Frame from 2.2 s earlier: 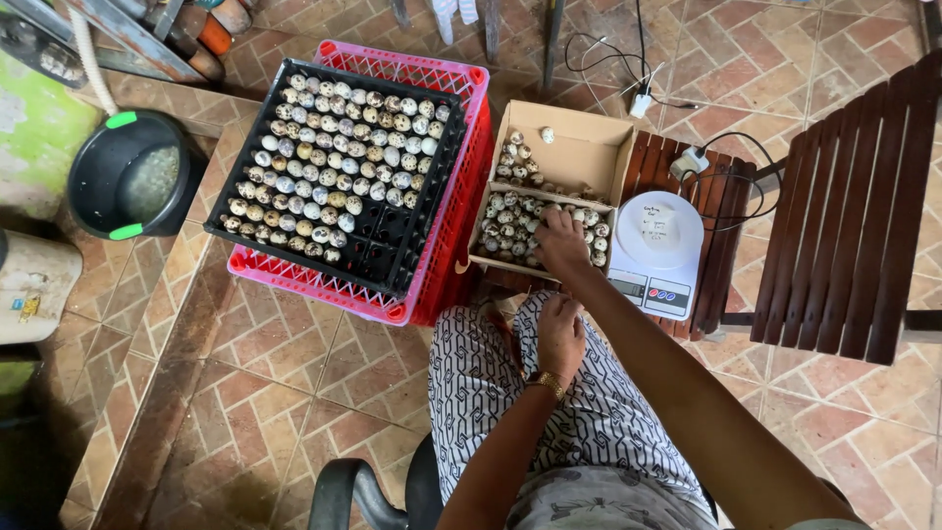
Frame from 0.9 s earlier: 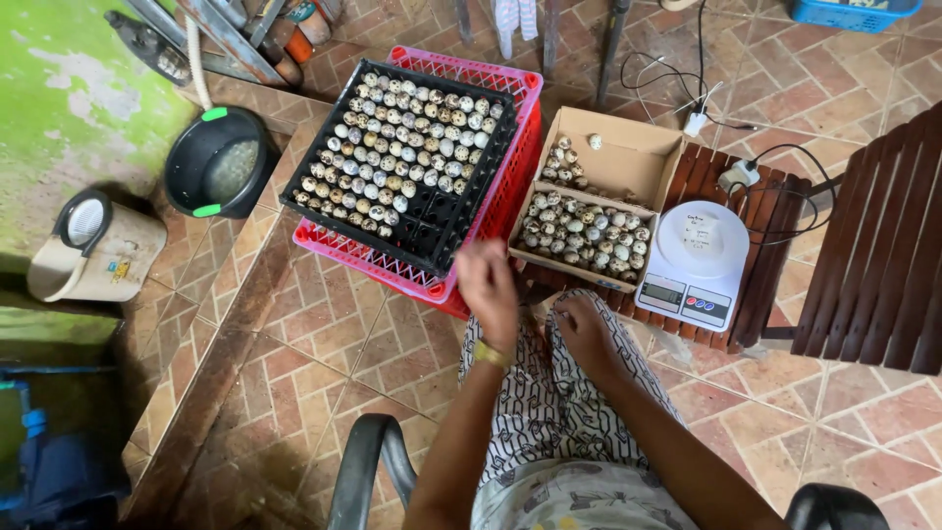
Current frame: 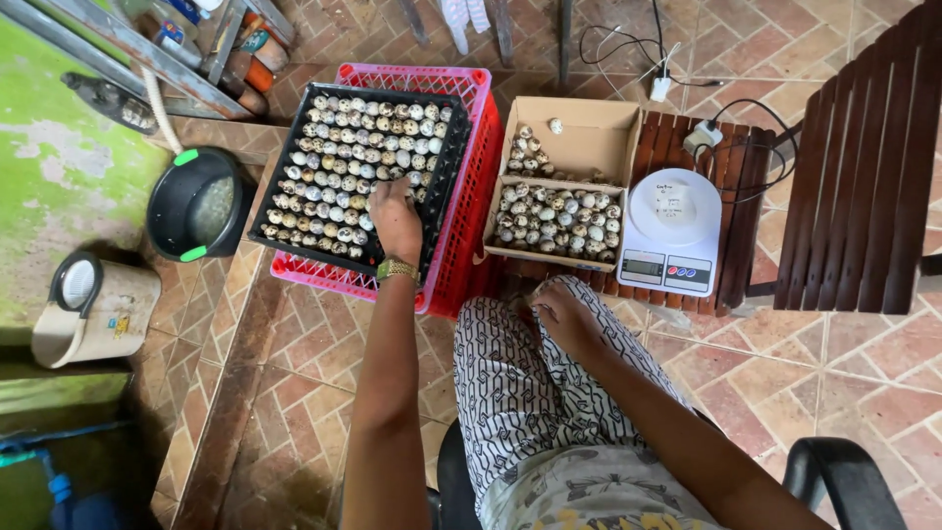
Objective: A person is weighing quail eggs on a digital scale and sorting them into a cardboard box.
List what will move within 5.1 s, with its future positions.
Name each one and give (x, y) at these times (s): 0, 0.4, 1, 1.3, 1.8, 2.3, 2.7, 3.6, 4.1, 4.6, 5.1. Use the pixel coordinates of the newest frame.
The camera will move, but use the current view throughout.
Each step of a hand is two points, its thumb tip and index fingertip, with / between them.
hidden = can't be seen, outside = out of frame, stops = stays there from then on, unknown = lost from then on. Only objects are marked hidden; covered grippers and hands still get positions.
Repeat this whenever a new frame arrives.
pale speckled quail egg: (408, 194) (408, 193) (405, 193) (462, 229) (533, 304) (613, 257) (687, 209) (677, 213) stops
left hand: (407, 197)/(405, 181) (413, 195)/(409, 181) (412, 194)/(404, 179) (463, 230)/(448, 213) (536, 306)/(526, 287) (506, 310)/(489, 294) (482, 329)/(469, 315) (485, 331)/(474, 317) stops
right hand: (540, 304)/(535, 303) (540, 305)/(535, 304) (539, 304)/(536, 304) (549, 288)/(546, 282) (536, 322)/(535, 305) (595, 258)/(599, 252) (673, 209)/(689, 205) (678, 204)/(690, 198) (525, 327)/(522, 309) (522, 338)/(516, 319) (522, 339)/(515, 322)

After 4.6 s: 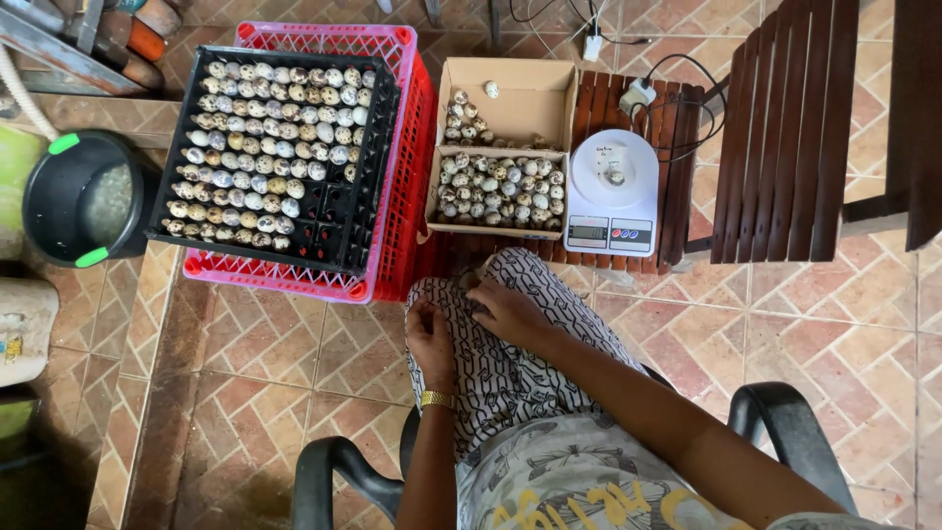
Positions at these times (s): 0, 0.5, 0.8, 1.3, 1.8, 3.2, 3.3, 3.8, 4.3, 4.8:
pale speckled quail egg: (615, 178) (615, 178) (615, 178) (615, 178) (615, 178) (615, 178) (615, 178) (622, 167) (563, 158) (517, 160)
right hand: (474, 312)/(466, 294) (475, 314)/(466, 297) (474, 315)/(466, 300) (475, 316)/(468, 303) (475, 317)/(468, 302) (622, 175)/(623, 169) (618, 177)/(620, 170) (612, 180)/(617, 173) (551, 172)/(557, 162) (519, 167)/(525, 154)

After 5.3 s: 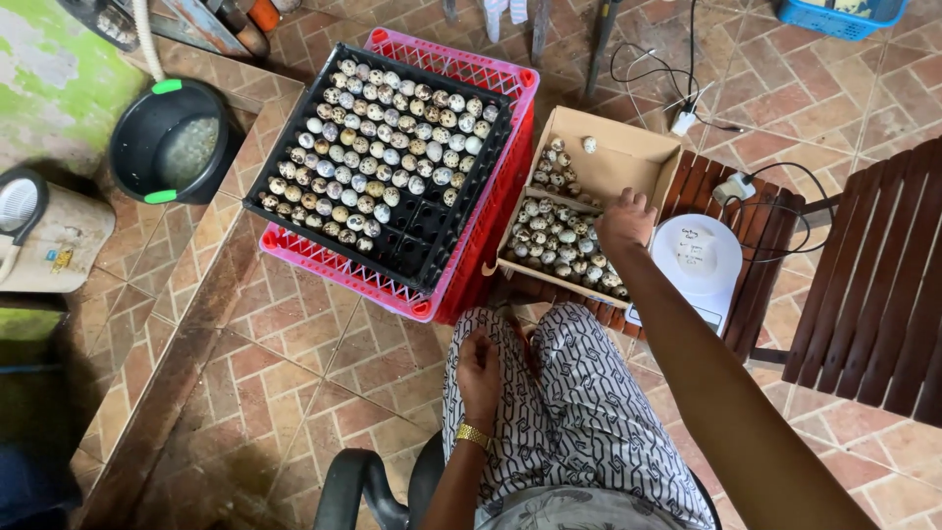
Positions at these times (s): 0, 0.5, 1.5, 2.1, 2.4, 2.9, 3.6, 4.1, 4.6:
brown-spotted quail egg: (450, 196) (450, 196) (436, 191) (443, 189) (441, 190) (511, 271) (605, 325) (613, 309) (698, 244)
left hand: (487, 347)/(482, 329) (487, 348)/(481, 329) (443, 192)/(444, 171) (441, 199)/(445, 166) (441, 194)/(438, 164) (508, 271)/(488, 238) (595, 325)/(579, 297) (616, 316)/(600, 295) (600, 341)/(609, 321)
right hand: (601, 220)/(617, 209) (598, 221)/(617, 213) (543, 335)/(545, 337) (537, 334)/(541, 335) (538, 333)/(541, 336) (559, 322)/(557, 318) (594, 332)/(597, 318) (607, 331)/(615, 318) (687, 250)/(702, 250)

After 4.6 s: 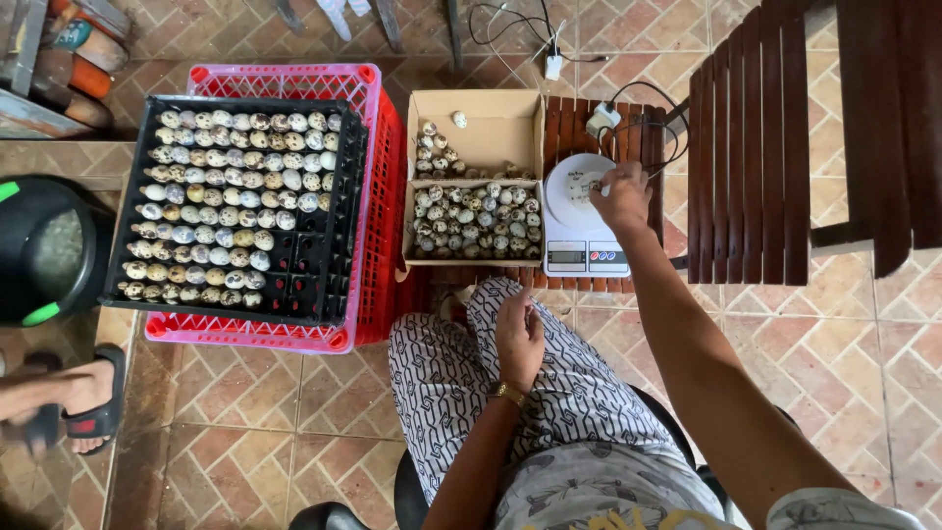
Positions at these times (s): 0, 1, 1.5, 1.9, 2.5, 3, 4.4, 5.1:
brown-spotted quail egg: (596, 187) (590, 195) (579, 197) stops
left hand: (531, 313)/(532, 293) (530, 315)/(532, 294) (526, 303)/(529, 293) (481, 308)/(484, 302) (477, 309)/(483, 304) (471, 318)/(478, 310) (472, 317)/(479, 305) (481, 311)/(486, 300)
right hand: (590, 194)/(603, 190) (586, 199)/(598, 193) (481, 298)/(486, 282) (461, 313)/(463, 302) (463, 312)/(463, 302) (465, 312)/(465, 302) (471, 309)/(470, 300) (475, 308)/(473, 299)

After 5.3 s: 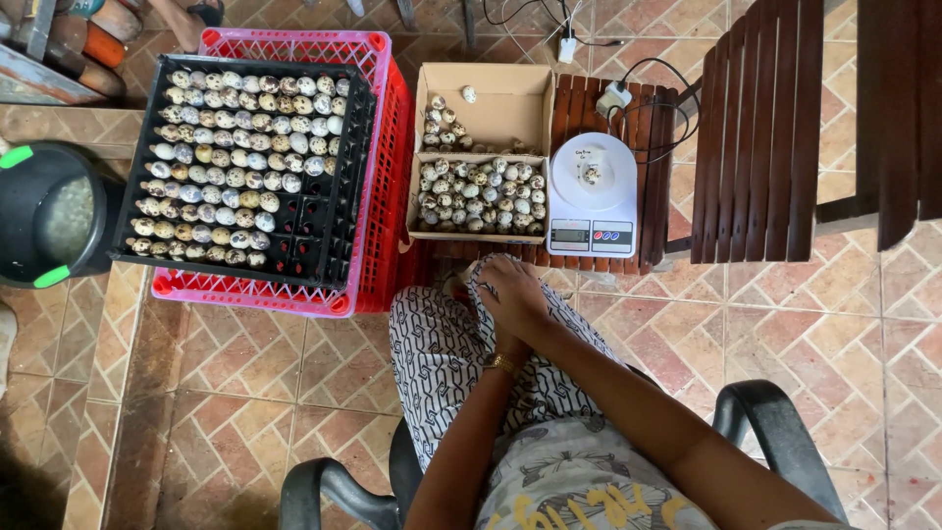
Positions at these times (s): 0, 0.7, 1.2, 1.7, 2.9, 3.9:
brown-spotted quail egg: (590, 174) (590, 174) (590, 174) (590, 174) (588, 171) (473, 200)
left hand: (486, 287)/(491, 278) (475, 291)/(481, 286) (529, 290)/(529, 289) (532, 285)/(536, 289) (532, 288)/(540, 287) (528, 293)/(540, 289)
right hand: (481, 283)/(479, 274) (484, 284)/(481, 276) (500, 267)/(499, 261) (622, 168)/(623, 166) (590, 178)/(601, 175) (475, 208)/(479, 195)

